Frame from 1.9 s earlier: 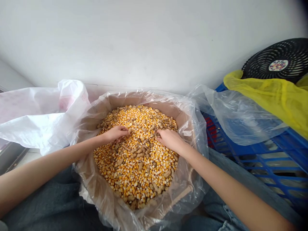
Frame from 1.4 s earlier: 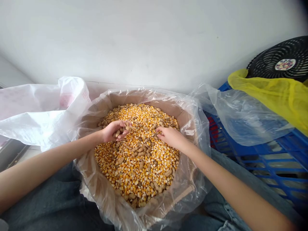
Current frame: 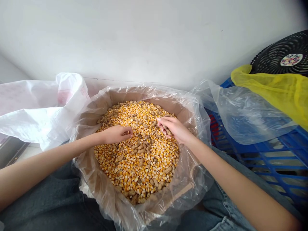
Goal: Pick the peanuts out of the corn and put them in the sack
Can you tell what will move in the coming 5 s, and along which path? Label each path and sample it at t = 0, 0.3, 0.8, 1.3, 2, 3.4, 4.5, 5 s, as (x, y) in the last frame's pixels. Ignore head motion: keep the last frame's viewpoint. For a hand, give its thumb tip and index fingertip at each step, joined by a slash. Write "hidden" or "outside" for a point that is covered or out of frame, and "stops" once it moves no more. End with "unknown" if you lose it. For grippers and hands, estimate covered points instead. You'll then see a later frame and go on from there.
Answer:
handful of peanuts: (166, 130) (158, 133) (167, 130) (168, 127) hidden (120, 118) hidden hidden
left hand: (133, 136)/(131, 137) (136, 148)/(134, 145) (133, 132)/(128, 138) (129, 126)/(136, 126) (129, 145)/(128, 144) (37, 89)/(40, 92) (115, 128)/(123, 127) (137, 156)/(134, 149)
right hand: (159, 120)/(160, 126) (159, 137)/(159, 134) (160, 121)/(158, 124) (168, 114)/(163, 121) (150, 140)/(149, 139) (111, 110)/(114, 114) (154, 147)/(148, 146) (146, 149)/(143, 146)

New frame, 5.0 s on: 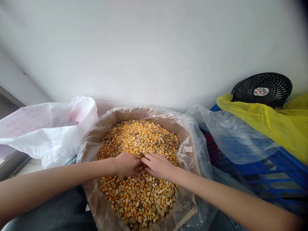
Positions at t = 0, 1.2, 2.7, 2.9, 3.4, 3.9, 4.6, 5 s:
left hand: (139, 175)/(137, 167) (136, 154)/(138, 154) (145, 170)/(144, 171) (145, 177)/(144, 172) (144, 161)/(140, 169) (145, 154)/(142, 161) (145, 191)/(148, 182) (149, 172)/(147, 176)
right hand: (148, 168)/(145, 164) (162, 163)/(159, 166) (151, 168)/(157, 168) (155, 179)/(152, 168) (153, 162)/(154, 163) (158, 149)/(165, 160) (153, 177)/(151, 172) (153, 158)/(153, 162)

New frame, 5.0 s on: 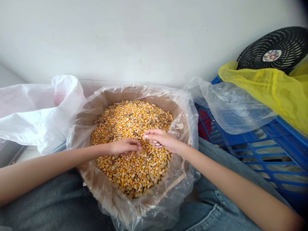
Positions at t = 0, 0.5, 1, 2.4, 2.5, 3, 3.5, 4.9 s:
handful of peanuts: hidden (128, 138) hidden (124, 132) (125, 132) (126, 135) (132, 136) (124, 129)
handful of peanuts: (155, 142) (157, 137) hidden (159, 137) (158, 138) (157, 145) hidden (158, 133)
left hand: (142, 149)/(140, 153) (134, 128)/(135, 140) (137, 143)/(134, 139) (129, 129)/(131, 132) (128, 130)/(133, 131) (132, 124)/(133, 131) (135, 138)/(139, 134) (125, 125)/(129, 126)
right hand: (145, 137)/(146, 140) (150, 128)/(154, 136) (149, 140)/(148, 137) (152, 128)/(155, 135) (150, 129)/(155, 136) (147, 132)/(156, 141) (143, 147)/(140, 140) (152, 123)/(152, 129)

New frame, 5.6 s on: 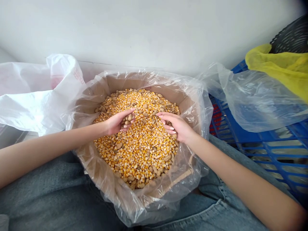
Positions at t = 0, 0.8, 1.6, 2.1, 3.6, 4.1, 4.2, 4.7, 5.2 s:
handful of peanuts: (128, 120) (133, 126) hidden hidden (38, 68) hidden hidden hidden hidden
handful of peanuts: (169, 127) hidden hidden hidden (124, 90) hidden hidden hidden hidden
left hand: (135, 110)/(133, 118) (145, 120)/(142, 124) (141, 124)/(140, 123) (140, 125)/(139, 125) (33, 46)/(48, 54) outside outside (110, 94)/(108, 95) (122, 106)/(119, 104)
right hand: (161, 117)/(157, 115) (153, 131)/(151, 126) (152, 130)/(151, 128) (153, 131)/(152, 129) (117, 75)/(115, 84) (45, 55)/(38, 53) (67, 62)/(61, 61) (172, 97)/(170, 96) (157, 103)/(158, 102)

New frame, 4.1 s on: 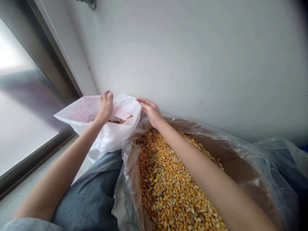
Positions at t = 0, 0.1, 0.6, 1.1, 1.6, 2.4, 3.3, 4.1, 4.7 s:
left hand: (111, 94)/(111, 92) (110, 91)/(112, 88) (161, 133)/(156, 131) (165, 144)/(160, 140) (178, 145)/(181, 144) (183, 146)/(181, 147) (184, 157)/(184, 152) (184, 162)/(179, 159) (183, 162)/(179, 159)
right hand: (140, 104)/(136, 101) (152, 110)/(147, 108) (228, 157)/(223, 153) (204, 154)/(201, 151) (196, 151)/(185, 150) (211, 154)/(205, 157) (207, 176)/(202, 173) (194, 165)/(187, 157) (207, 160)/(201, 155)

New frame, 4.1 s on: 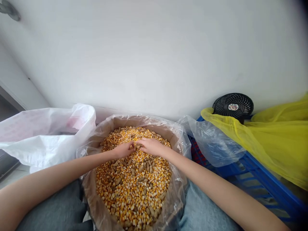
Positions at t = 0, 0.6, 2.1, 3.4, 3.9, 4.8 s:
left hand: (135, 149)/(134, 149) (135, 150)/(134, 149) (129, 141)/(126, 145) (125, 143)/(122, 146) (130, 147)/(130, 148) (137, 148)/(134, 148)
right hand: (141, 149)/(137, 145) (146, 142)/(144, 140) (146, 147)/(147, 147) (139, 147)/(137, 147) (143, 145)/(141, 147) (149, 150)/(146, 152)

